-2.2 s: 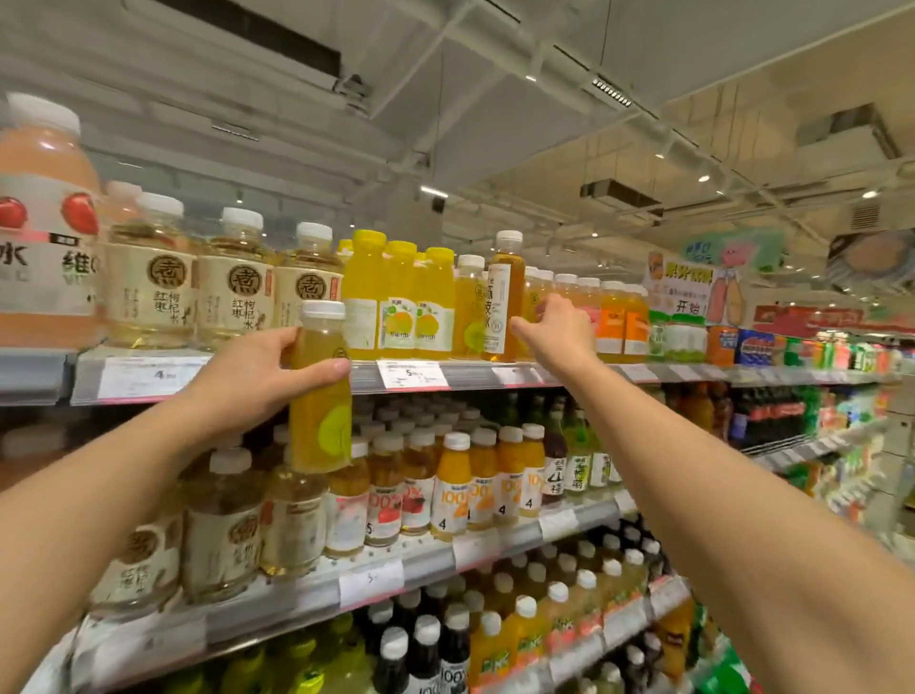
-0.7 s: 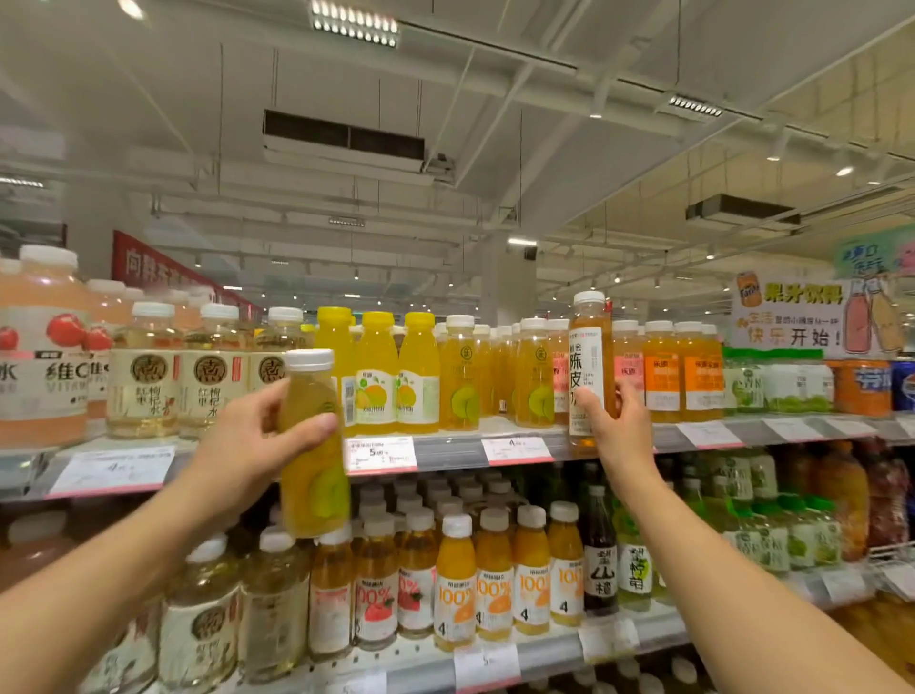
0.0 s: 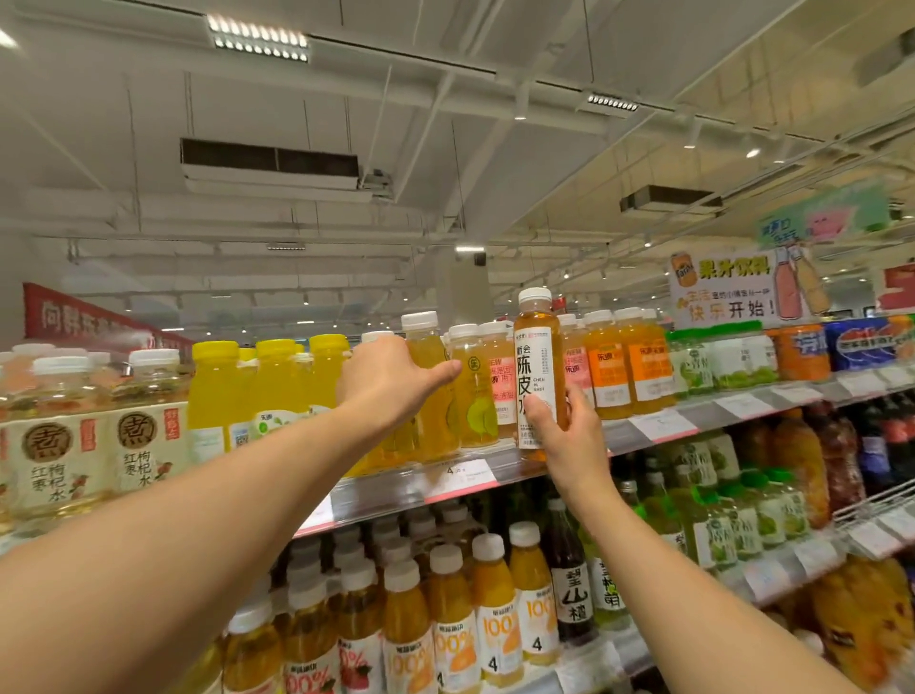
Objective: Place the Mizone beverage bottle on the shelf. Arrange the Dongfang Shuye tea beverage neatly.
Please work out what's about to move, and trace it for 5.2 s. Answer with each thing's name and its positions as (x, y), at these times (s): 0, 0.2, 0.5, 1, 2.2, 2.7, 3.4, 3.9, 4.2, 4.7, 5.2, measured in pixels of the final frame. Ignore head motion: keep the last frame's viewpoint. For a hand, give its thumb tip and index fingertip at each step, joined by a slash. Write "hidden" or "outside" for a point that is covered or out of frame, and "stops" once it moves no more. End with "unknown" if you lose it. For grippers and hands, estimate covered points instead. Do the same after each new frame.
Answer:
second green plum juice bottle: (386, 436) (386, 436) (386, 436) (386, 436) (383, 403) (387, 415) stops
amber tangerine peel drink bottle: (539, 375) (538, 374) (540, 375) (538, 374) (529, 376) (524, 376) (529, 374) (527, 372) (524, 373) (385, 476) outside
left hand: (459, 357)/(407, 375) (467, 365)/(413, 359) (467, 368)/(410, 354) (456, 347)/(427, 334) (396, 345)/(385, 339) (401, 341)/(392, 337) (490, 326)/(470, 325) (486, 344)/(465, 319) (463, 387)/(476, 342) (366, 517)/(363, 448) outside
right hand: (527, 393)/(540, 376) (526, 393)/(540, 377) (524, 395)/(538, 377) (525, 393)/(538, 376) (511, 407)/(548, 378) (508, 406)/(544, 375) (514, 407)/(548, 376) (512, 405)/(548, 373) (509, 405)/(543, 372) (376, 550)/(418, 479) outside

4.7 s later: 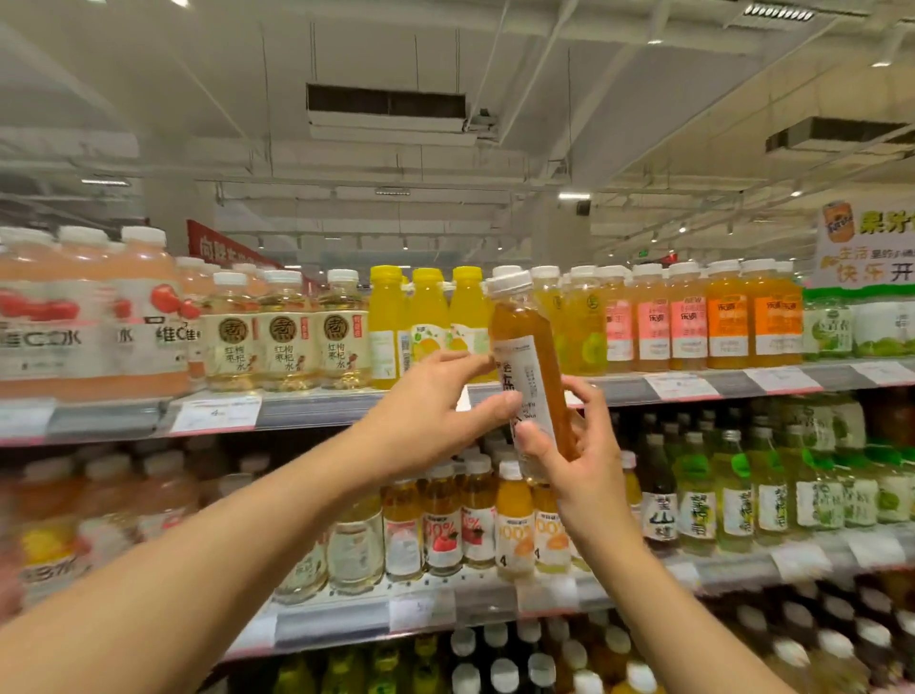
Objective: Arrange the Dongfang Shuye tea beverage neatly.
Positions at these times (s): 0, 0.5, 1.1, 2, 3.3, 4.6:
amber tangerine peel drink bottle: (529, 375) (278, 514) outside outside outside outside
left hand: (523, 395)/(512, 353) (225, 492)/(227, 467) outside outside outside outside
right hand: (522, 424)/(554, 381) (215, 598)/(262, 522) outside outside outside outside

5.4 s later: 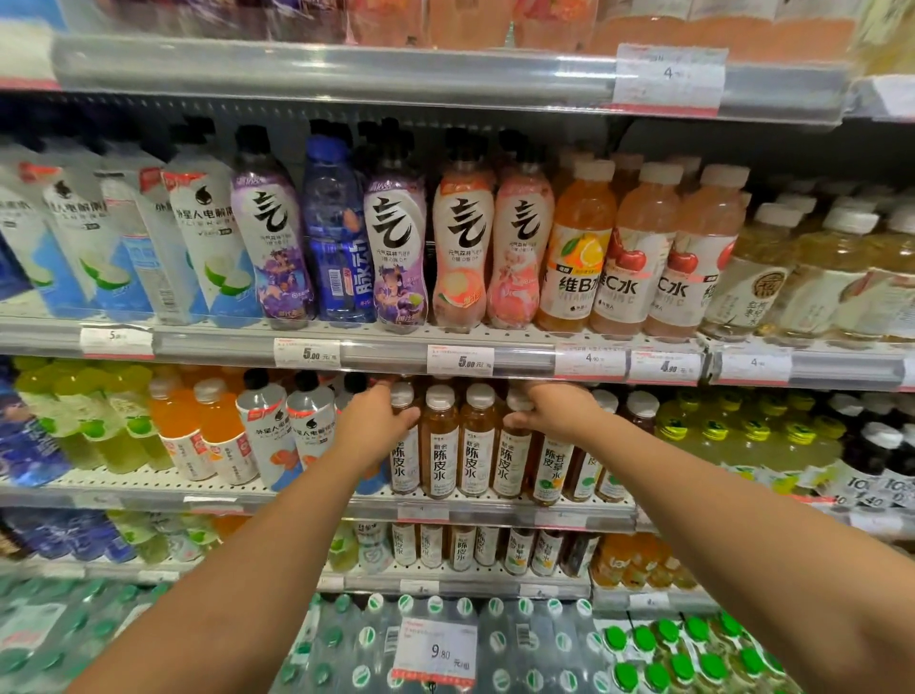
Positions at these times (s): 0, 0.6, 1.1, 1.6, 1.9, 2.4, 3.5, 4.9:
blue Mizone bottle: (337, 232) (337, 232) (337, 232) (337, 232) (337, 232) (337, 232) (337, 232) (320, 258)
left hand: (416, 408)/(392, 404) (408, 405)/(392, 397) (408, 401)/(393, 396) (409, 406)/(393, 393) (409, 419)/(400, 393) (484, 427)/(477, 363) (170, 154)/(158, 22) (153, 162)/(133, 42)
right hand: (505, 419)/(518, 393) (503, 421)/(507, 379) (473, 424)/(473, 378) (469, 429)/(476, 383) (488, 444)/(485, 392) (559, 425)/(553, 368) (404, 303)/(409, 243) (281, 197)/(324, 171)

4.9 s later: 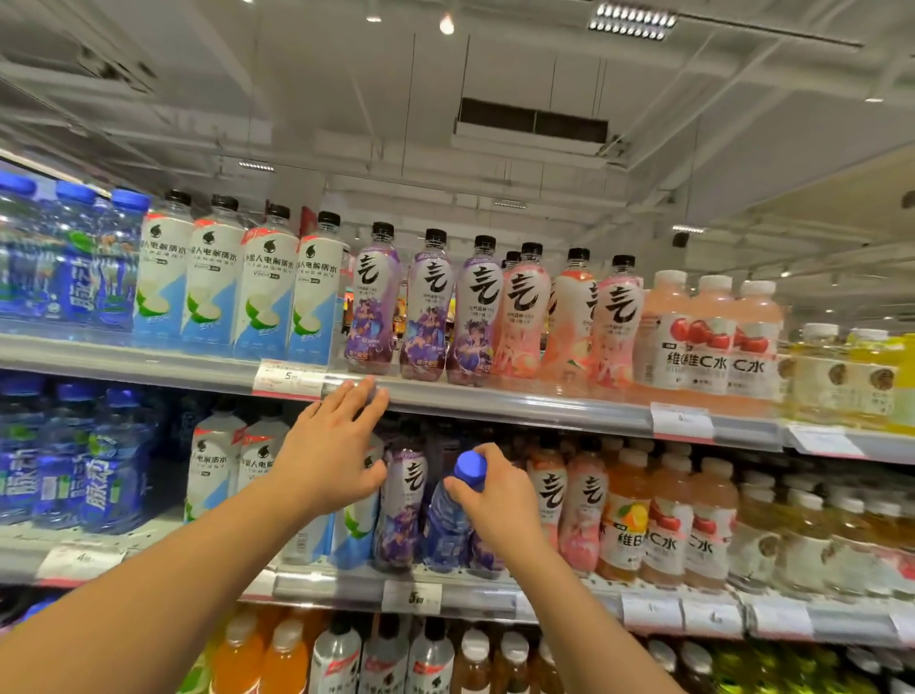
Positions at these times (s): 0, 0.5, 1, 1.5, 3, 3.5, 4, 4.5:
blue Mizone bottle: (452, 515) (458, 536) (450, 542) (356, 649) outside outside outside outside
left hand: (388, 457)/(383, 385) (391, 458)/(384, 385) (270, 617)/(286, 589) outside/(148, 682) outside outside outside outside
right hand: (447, 476)/(471, 457) (461, 536)/(476, 506) (443, 554)/(460, 520) (358, 607)/(378, 586) outside outside outside (6, 649)/(40, 592)

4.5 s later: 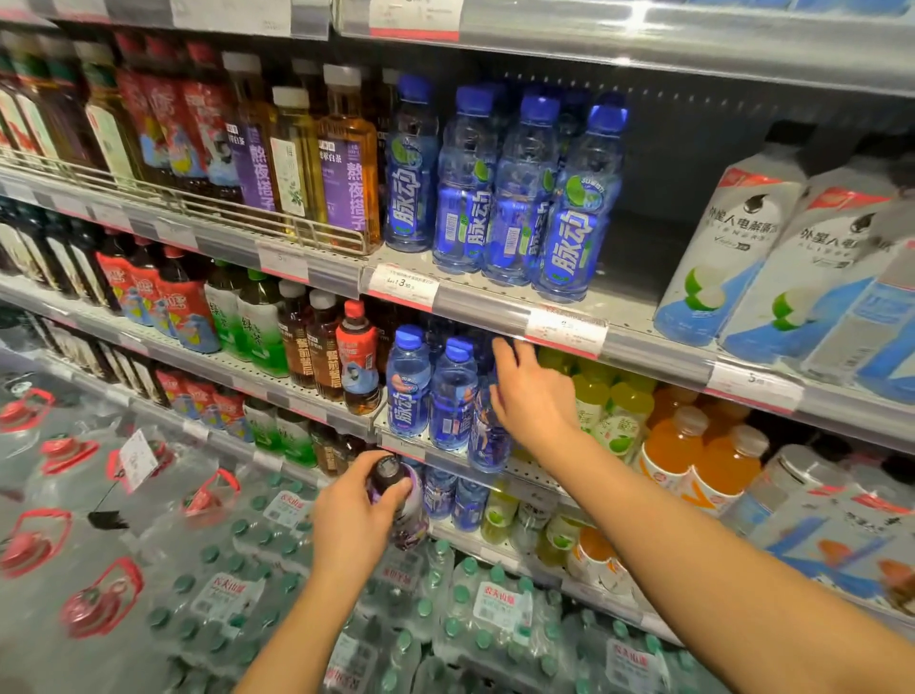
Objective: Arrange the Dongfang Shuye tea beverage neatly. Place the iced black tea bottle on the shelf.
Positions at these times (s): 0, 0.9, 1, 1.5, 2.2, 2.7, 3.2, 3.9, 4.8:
purple sparkling water bottle with black cap: (399, 501) (428, 502) (442, 507) (562, 534) (651, 562) (626, 557) (637, 558) (662, 570) outside
left hand: (406, 481)/(395, 464) (437, 480)/(424, 464) (451, 481)/(436, 465) (540, 461)/(530, 452) (528, 438)/(483, 408) (487, 437)/(451, 407) (440, 424)/(398, 402) (441, 423)/(412, 401) outside
right hand: (494, 387)/(503, 344) (506, 441)/(515, 391) (479, 503)/(491, 460) (542, 554)/(567, 504) (623, 578)/(654, 535) (601, 575)/(629, 528) (611, 576)/(644, 530) (630, 585)/(663, 539) outside

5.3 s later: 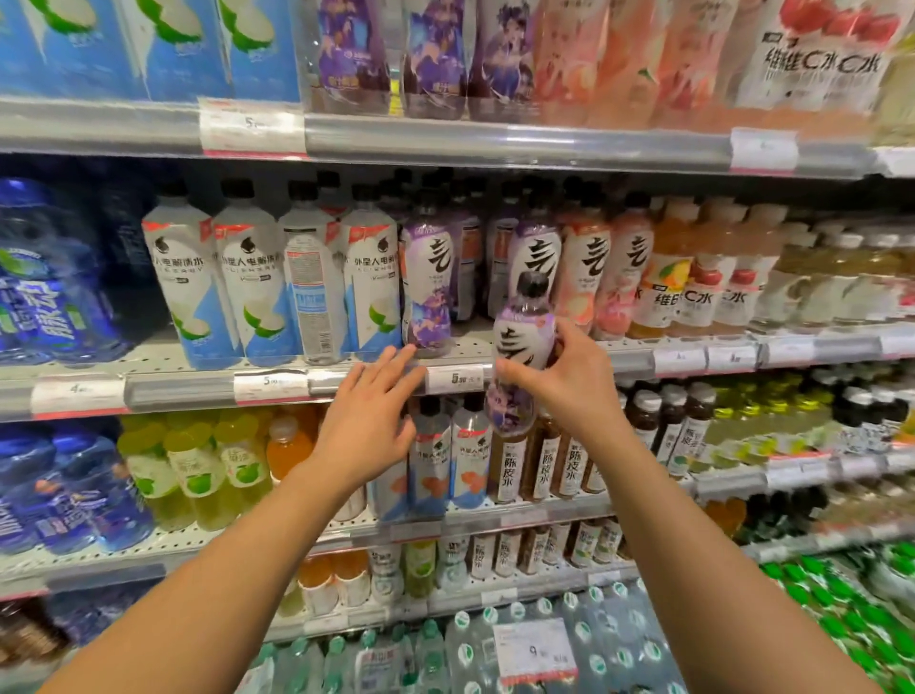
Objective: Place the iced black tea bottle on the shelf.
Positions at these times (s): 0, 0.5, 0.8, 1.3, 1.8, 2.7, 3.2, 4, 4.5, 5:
purple sparkling water bottle with black cap: (520, 355) (503, 277) (479, 283) (474, 281) (473, 289) (473, 289) (473, 289) (473, 289) hidden hidden
left hand: (410, 421)/(422, 365) (418, 426)/(422, 366) (420, 424)/(422, 365) (419, 425)/(423, 363) (418, 292)/(419, 252) (453, 254)/(419, 179) (455, 318)/(441, 262) (335, 667)/(331, 617) (255, 680)/(253, 635) (243, 595)/(222, 595)
right hand: (493, 363)/(525, 334) (477, 290)/(516, 263) (456, 279)/(514, 234) (460, 272)/(499, 253) (550, 233)/(576, 221) (513, 258)/(556, 245) (525, 331)/(549, 283) (419, 597)/(430, 543) (410, 555)/(422, 560) (401, 583)/(405, 562)

